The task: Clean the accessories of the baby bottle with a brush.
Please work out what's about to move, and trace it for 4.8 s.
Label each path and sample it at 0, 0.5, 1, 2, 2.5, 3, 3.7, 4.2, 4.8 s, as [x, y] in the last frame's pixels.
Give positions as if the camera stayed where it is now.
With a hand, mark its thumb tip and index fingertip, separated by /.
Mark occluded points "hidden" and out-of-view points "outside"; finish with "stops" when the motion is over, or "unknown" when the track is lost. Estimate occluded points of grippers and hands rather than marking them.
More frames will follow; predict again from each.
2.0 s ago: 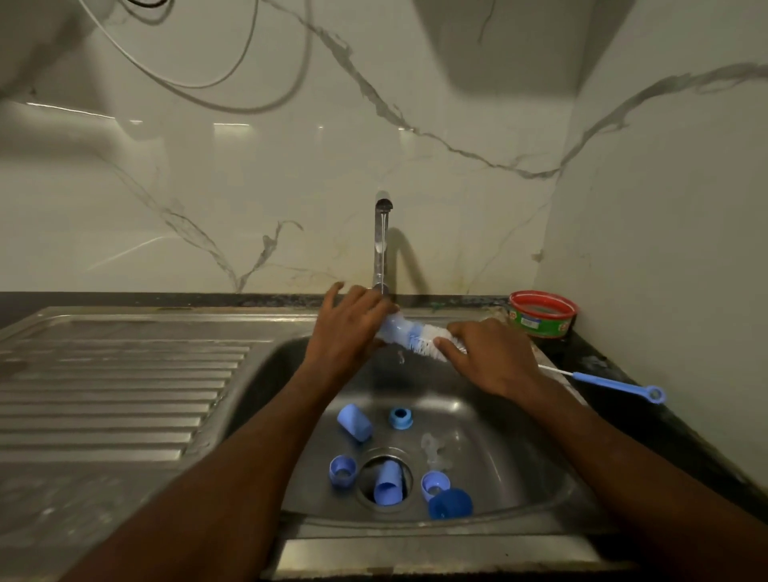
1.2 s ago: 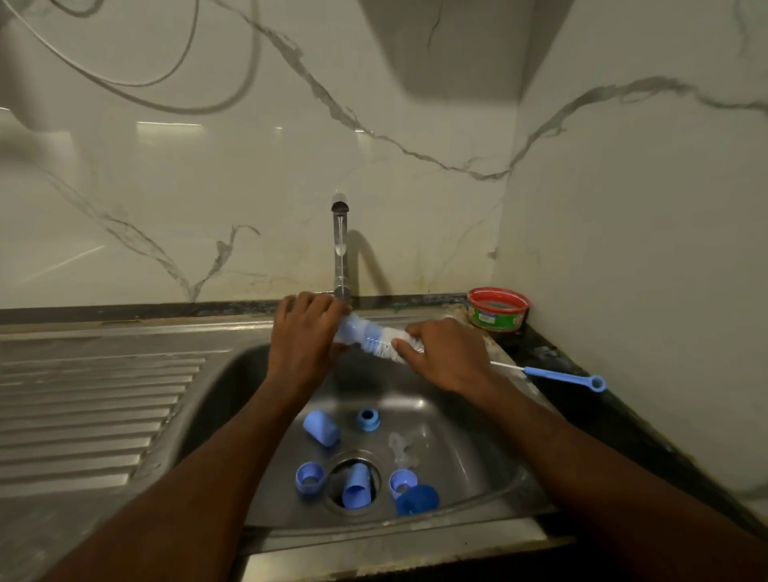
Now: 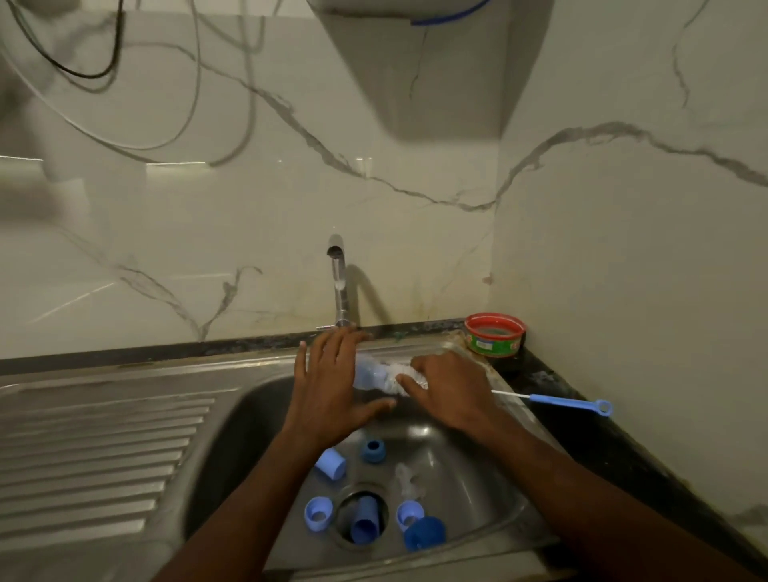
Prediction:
small clear baby bottle: [365, 372] [330, 359] [347, 360] [343, 367] [323, 354] [356, 351] [354, 381] [368, 380] [370, 380]
blue-handled bottle brush: [487, 390] [478, 393] [478, 392] [471, 392] [466, 393] [471, 383] [475, 379] [490, 403] [488, 400]
left hand: [394, 393]/[367, 334] [327, 344]/[322, 359] [339, 347]/[337, 356] [335, 351]/[335, 365] [315, 337]/[316, 351] [347, 344]/[345, 343] [328, 346]/[333, 349] [354, 370]/[355, 352] [355, 378]/[353, 353]
right hand: [398, 371]/[410, 367] [393, 378]/[399, 363] [393, 369]/[401, 359] [385, 376]/[394, 362] [389, 373]/[399, 357] [389, 367]/[397, 353] [389, 378]/[398, 371] [402, 384]/[418, 389] [403, 381]/[419, 387]

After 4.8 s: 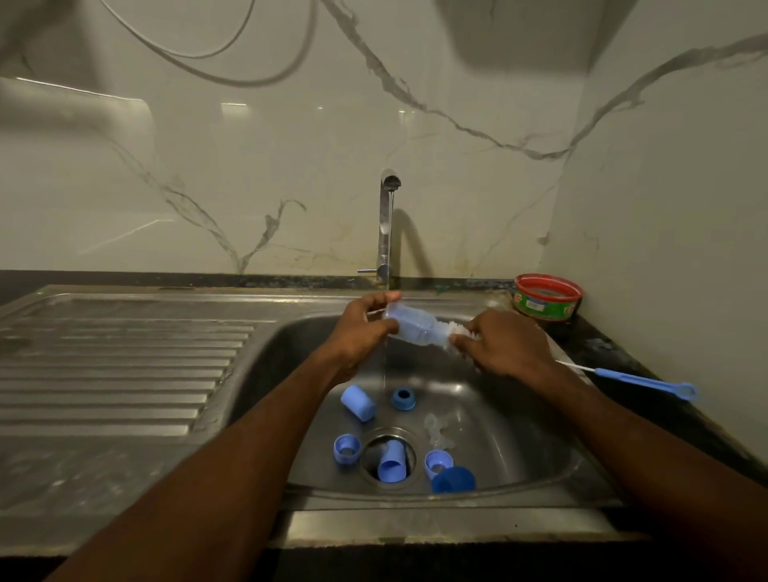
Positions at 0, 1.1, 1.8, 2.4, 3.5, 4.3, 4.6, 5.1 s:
small clear baby bottle: [415, 325] [408, 313] [410, 324] [410, 336] [402, 346] [389, 342] [385, 340] [387, 331]
blue-handled bottle brush: [542, 359] [540, 337] [535, 360] [537, 368] [536, 328] [563, 325] [546, 348] [526, 358]
left hand: [400, 322]/[400, 297] [383, 301]/[386, 298] [395, 311]/[402, 291] [409, 343]/[408, 312] [406, 373]/[402, 331] [361, 367]/[353, 342] [397, 355]/[374, 344] [397, 332]/[374, 321]
right hand: [451, 330]/[466, 339] [447, 319]/[461, 320] [441, 336]/[459, 341] [445, 343]/[461, 356] [432, 332]/[446, 321] [470, 353]/[477, 335] [452, 373]/[462, 358] [439, 382]/[461, 385]

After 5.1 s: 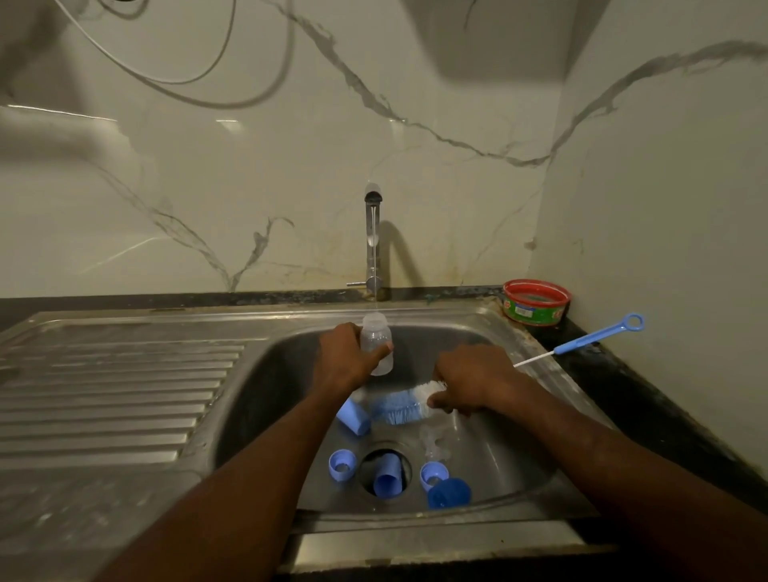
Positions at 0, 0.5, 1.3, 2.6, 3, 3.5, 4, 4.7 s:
small clear baby bottle: [377, 344] [378, 339] [381, 336] [376, 323] [379, 350] [383, 347] [380, 366] [378, 350]
blue-handled bottle brush: [514, 366] [508, 372] [504, 380] [503, 383] stops
left hand: [386, 345]/[364, 334] [388, 337]/[368, 332] [391, 338]/[373, 327] [388, 329]/[363, 322] [390, 344]/[366, 342] [393, 349]/[370, 341] [371, 387]/[377, 340] [389, 350]/[367, 343]
right hand: [428, 394]/[451, 395] [428, 398]/[443, 393] [421, 410]/[438, 406] [420, 417]/[444, 422] stops

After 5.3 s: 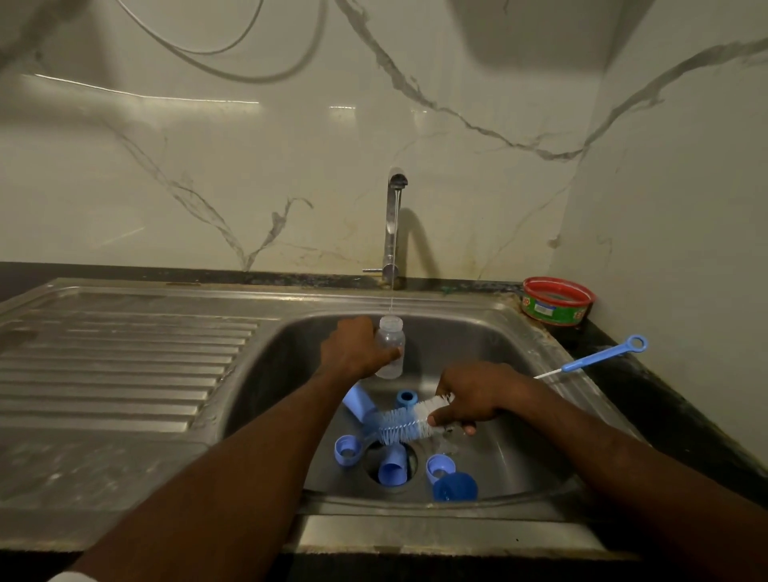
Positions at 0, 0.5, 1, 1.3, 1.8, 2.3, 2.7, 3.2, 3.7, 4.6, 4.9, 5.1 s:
small clear baby bottle: [390, 348] [390, 322] [390, 322] [390, 328] [392, 348] [391, 350] [393, 331] [392, 314] [388, 318] [391, 331] [392, 327] [399, 343]
blue-handled bottle brush: [516, 384] [516, 385] [514, 384] [516, 384] [515, 386] [517, 387] [516, 386] [515, 387] [515, 386] [517, 386] [520, 385] [535, 374]
left hand: [397, 347]/[378, 339] [399, 323]/[376, 311] [395, 330]/[373, 316] [399, 332]/[375, 323] [401, 339]/[377, 329] [399, 341]/[376, 333] [403, 332]/[378, 321] [403, 320]/[377, 302] [398, 323]/[376, 313] [398, 337]/[377, 326] [401, 345]/[375, 322] [405, 362]/[387, 329]
right hand: [428, 415]/[450, 420] [426, 417]/[448, 421] [428, 415]/[448, 420] [428, 416]/[446, 421] [427, 418]/[447, 422] [428, 419]/[442, 423] [428, 420]/[442, 423] [427, 421]/[441, 425] [427, 420]/[440, 424] [429, 419]/[442, 423] [429, 419]/[449, 423] [443, 405]/[464, 399]

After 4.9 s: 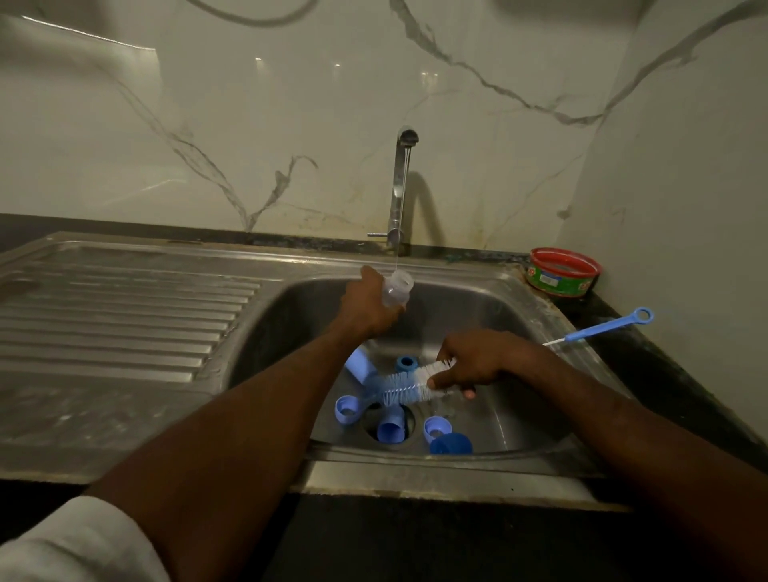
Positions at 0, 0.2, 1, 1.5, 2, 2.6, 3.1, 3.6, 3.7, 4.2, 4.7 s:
small clear baby bottle: [395, 292] [402, 309] [398, 316] [394, 316] [397, 316] [382, 359] [395, 333] [405, 279] [406, 308] [377, 372] [405, 296]
blue-handled bottle brush: [521, 352] [537, 341] [549, 335] [549, 337] [548, 338] [563, 333] stops
left hand: [403, 310]/[379, 286] [407, 327]/[390, 294] [411, 328]/[397, 284] [405, 325]/[392, 284] [411, 321]/[396, 281] [397, 357]/[381, 324] [407, 344]/[390, 308] [422, 285]/[397, 249] [419, 313]/[399, 280] [393, 370]/[385, 339] [419, 304]/[396, 266]
right hand: [429, 381]/[448, 386] [443, 369]/[464, 364] [455, 356]/[474, 348] [453, 357]/[473, 355] [451, 358]/[471, 355] [468, 341]/[478, 328] [469, 319]/[482, 311] [469, 304]/[484, 300] [468, 315]/[482, 309] [472, 334]/[481, 319] [468, 301]/[482, 296]

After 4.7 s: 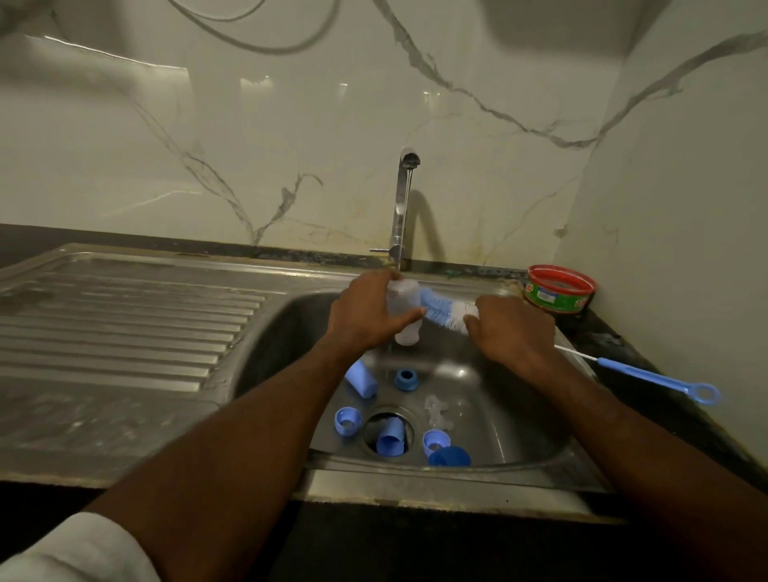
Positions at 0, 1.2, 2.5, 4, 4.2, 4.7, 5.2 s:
small clear baby bottle: [406, 311] [387, 312] [33, 255] [12, 264] stops
blue-handled bottle brush: [564, 349] [560, 354] [230, 275] [434, 312] [494, 329] [516, 360] [523, 361]
left hand: [419, 318]/[397, 281] [399, 319]/[380, 286] [32, 240]/outside [272, 251]/[255, 235] [338, 296]/[322, 282] [363, 389]/[363, 372] [383, 418]/[385, 409]
right hand: [466, 316]/[480, 311] [466, 322]/[480, 319] [137, 250]/[160, 247] [351, 278]/[366, 276] [408, 301]/[424, 296] [443, 351]/[451, 349] [453, 366]/[455, 353]

